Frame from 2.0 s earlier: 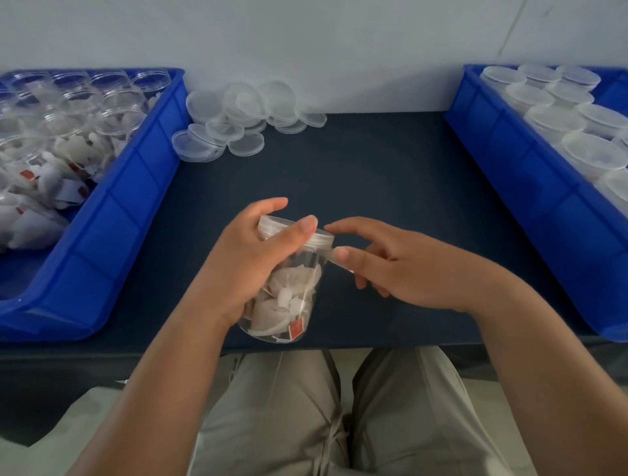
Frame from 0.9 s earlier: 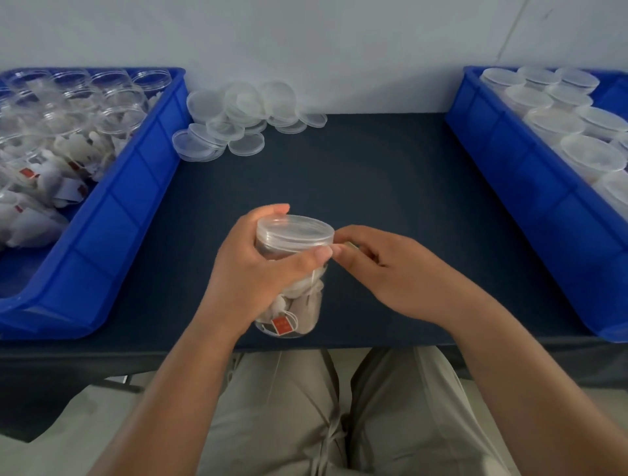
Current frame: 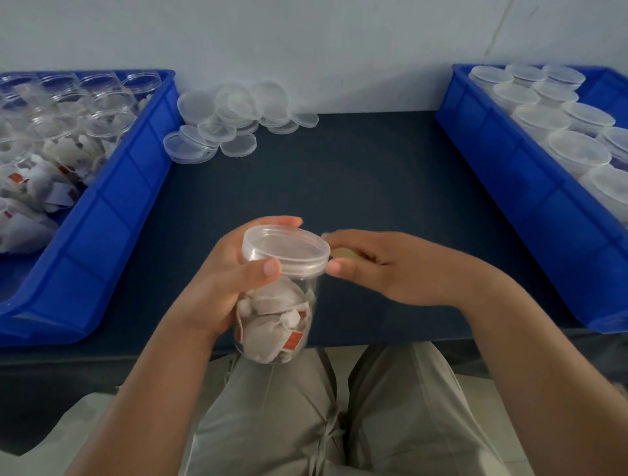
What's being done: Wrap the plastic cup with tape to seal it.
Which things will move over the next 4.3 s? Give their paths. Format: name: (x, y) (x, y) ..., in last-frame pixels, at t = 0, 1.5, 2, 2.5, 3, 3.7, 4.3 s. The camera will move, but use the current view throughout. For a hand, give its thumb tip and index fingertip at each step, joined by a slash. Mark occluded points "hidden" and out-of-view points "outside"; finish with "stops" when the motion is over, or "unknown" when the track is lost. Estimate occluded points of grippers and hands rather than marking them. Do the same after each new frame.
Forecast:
clear lidded plastic cup of tea bags: (279, 294) (277, 293) (281, 285) (270, 289) (235, 265) (264, 276) (298, 312)
yellowish tape roll: (343, 253) (350, 230) (345, 230) (383, 227) (387, 217) (353, 233) (353, 233)
left hand: (289, 256)/(295, 226) (282, 243)/(284, 216) (313, 265)/(265, 192) (305, 267)/(278, 207) (252, 237)/(221, 166) (278, 239)/(248, 180) (281, 219)/(329, 210)
right hand: (326, 260)/(309, 254) (328, 247)/(321, 256) (326, 248)/(319, 260) (324, 246)/(325, 253) (355, 232)/(356, 238) (313, 213)/(293, 191) (326, 287)/(297, 218)

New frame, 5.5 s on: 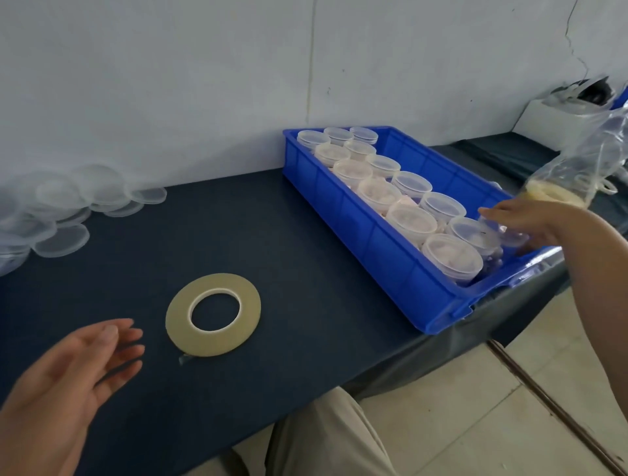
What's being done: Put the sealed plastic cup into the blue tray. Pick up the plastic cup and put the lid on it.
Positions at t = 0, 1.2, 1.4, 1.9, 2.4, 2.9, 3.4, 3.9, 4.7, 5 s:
clear plastic cup of tea bags: outside outside outside outside outside (49, 354) (64, 342) (44, 345) (83, 336) (80, 366)
translucent round plastic lid: (148, 195) (148, 195) (148, 195) (148, 195) (148, 195) (148, 195) (145, 192) (58, 277) (71, 318) (58, 348)
left hand: (96, 336)/(127, 327) outside outside outside outside (78, 365)/(34, 375) (101, 348)/(49, 373) (106, 348)/outside (120, 313)/(85, 264) (115, 363)/(105, 298)
right hand: (474, 212)/(485, 219) (119, 381)/(155, 386) (120, 399)/(154, 408) (118, 396)/(152, 403) (127, 370)/(159, 387) (126, 259)/(128, 253) (136, 211)/(150, 207) (110, 254)/(83, 273) (56, 388)/(73, 314) (69, 413)/(65, 334)

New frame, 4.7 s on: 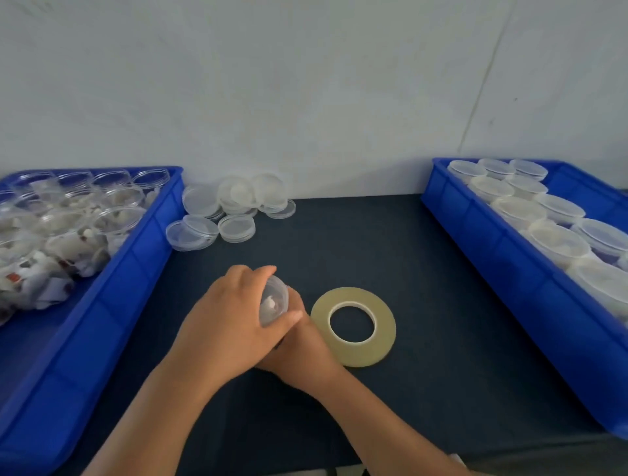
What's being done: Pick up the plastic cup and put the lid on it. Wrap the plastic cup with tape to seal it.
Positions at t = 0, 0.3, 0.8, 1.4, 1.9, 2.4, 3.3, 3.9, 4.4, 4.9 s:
yellowish tape roll: (352, 326) (352, 326) (352, 326) (352, 326) (352, 326) (353, 327) (358, 363) (385, 349) (346, 334) (337, 338)
clear plastic cup of tea bags: (268, 316) (277, 343) (284, 371) (294, 392) (301, 369) (271, 358) (270, 363) (270, 363) (290, 385) (286, 393)
translucent round plastic lid: (263, 298) (270, 323) (279, 353) (289, 365) (293, 335) (267, 333) (266, 336) (266, 336) (291, 326) (286, 333)
left hand: (302, 306)/(277, 257) (313, 351)/(302, 291) (313, 424)/(297, 306) (336, 426)/(305, 310) (332, 377)/(284, 280) (296, 362)/(260, 291) (333, 350)/(329, 350) (296, 376)/(231, 318) (283, 340)/(268, 296) (289, 338)/(273, 321)
right hand: (241, 351)/(258, 295) (255, 376)/(263, 311) (264, 407)/(276, 323) (264, 433)/(283, 350) (268, 393)/(291, 320) (339, 365)/(344, 338) (362, 383)/(354, 333) (366, 367)/(351, 376) (316, 339)/(323, 361) (326, 347)/(319, 368)

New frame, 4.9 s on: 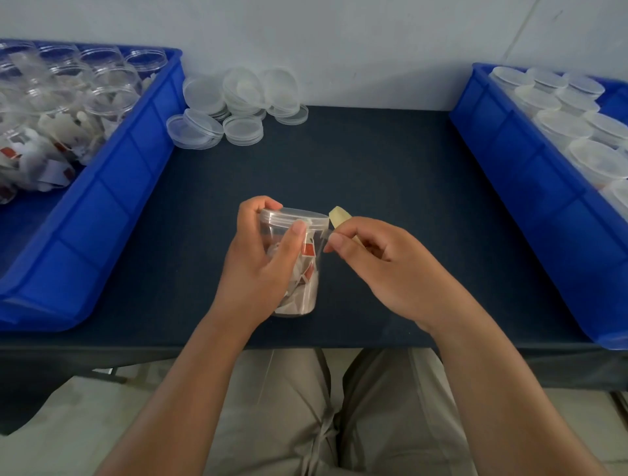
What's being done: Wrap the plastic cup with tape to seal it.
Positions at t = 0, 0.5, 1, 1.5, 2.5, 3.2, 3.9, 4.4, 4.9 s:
yellowish tape roll: (347, 226) (348, 223) (353, 227) (355, 229) hidden (348, 229) (372, 223) (360, 237) (365, 234)
clear plastic cup of tea bags: (293, 263) (295, 264) (297, 265) (295, 269) (287, 270) (288, 263) (311, 278) (308, 277) (280, 277)
translucent round plastic lid: (294, 218) (296, 220) (299, 221) (299, 225) (295, 216) (292, 210) (316, 217) (305, 228) (289, 223)
left hand: (297, 224)/(281, 208) (297, 225)/(284, 210) (305, 224)/(283, 208) (322, 232)/(287, 210) (288, 210)/(302, 217) (306, 206)/(282, 176) (295, 203)/(315, 209) (325, 219)/(297, 192) (275, 200)/(291, 202)
right hand: (335, 234)/(325, 253) (330, 232)/(326, 251) (329, 235)/(329, 253) (325, 235)/(328, 250) (335, 222)/(315, 224) (359, 219)/(337, 203) (350, 215)/(330, 212) (327, 234)/(330, 221) (357, 253)/(338, 254)

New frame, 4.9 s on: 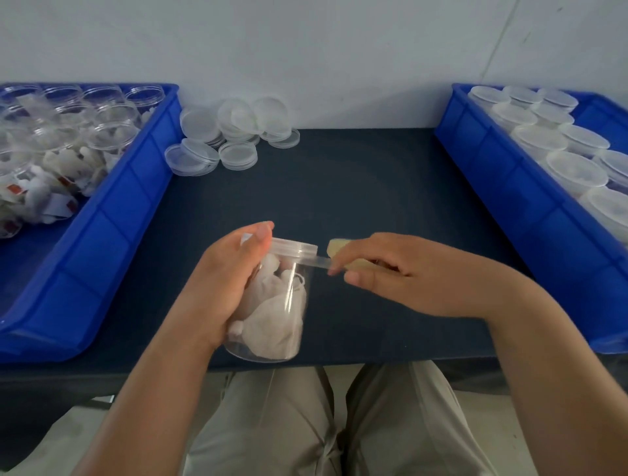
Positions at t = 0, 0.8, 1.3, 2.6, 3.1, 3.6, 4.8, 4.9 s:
yellowish tape roll: (351, 254) (348, 255) (356, 250) (353, 264) (340, 243) (324, 251) (379, 253) (380, 254)
clear plastic cup of tea bags: (272, 299) (291, 291) (271, 297) (271, 301) (278, 313) (268, 297) stops
translucent round plastic lid: (281, 246) (293, 249) (275, 245) (277, 252) (277, 258) (264, 248) (261, 254) (268, 255)
left hand: (266, 225)/(283, 225) (305, 257)/(290, 222) (283, 250)/(268, 219) (296, 271)/(275, 216) (277, 263)/(292, 247) (289, 267)/(267, 218) (282, 278)/(252, 207) (288, 279)/(258, 204)
right hand: (346, 272)/(329, 272) (333, 258)/(326, 271) (336, 262)/(321, 248) (330, 272)/(317, 262) (321, 262)/(313, 269) (322, 263)/(315, 281) (321, 276)/(328, 235) (325, 265)/(319, 220)

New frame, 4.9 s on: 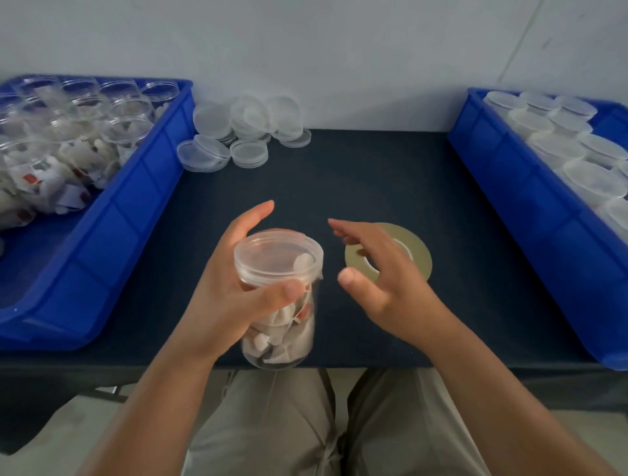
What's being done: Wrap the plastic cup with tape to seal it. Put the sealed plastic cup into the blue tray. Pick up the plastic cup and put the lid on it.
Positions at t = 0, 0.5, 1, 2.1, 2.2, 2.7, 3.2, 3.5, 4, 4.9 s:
clear plastic cup of tea bags: (279, 300) (296, 347) (555, 216) outside outside outside hidden hidden hidden hidden
translucent round plastic lid: (279, 255) (314, 299) (618, 184) outside outside outside hidden hidden hidden hidden
clear plastic cup of tea bags: (47, 181) (47, 181) (47, 181) (47, 181) (47, 181) (47, 181) (47, 181) (47, 181) (45, 175) (263, 239)
left hand: (299, 280)/(270, 203) (323, 328)/(322, 235) (311, 220)/(322, 215) (297, 250)/(315, 255) (299, 254)/(317, 260) (271, 260)/(287, 264) (214, 276)/(221, 272) (33, 183)/(54, 178) (63, 191)/(8, 159) (281, 255)/(240, 176)
right hand: (336, 267)/(330, 221) (333, 341)/(310, 263) (589, 216)/(596, 129) outside outside outside (246, 276)/(278, 287) (239, 287)/(266, 301) (238, 289)/(266, 302) (245, 178)/(242, 175)

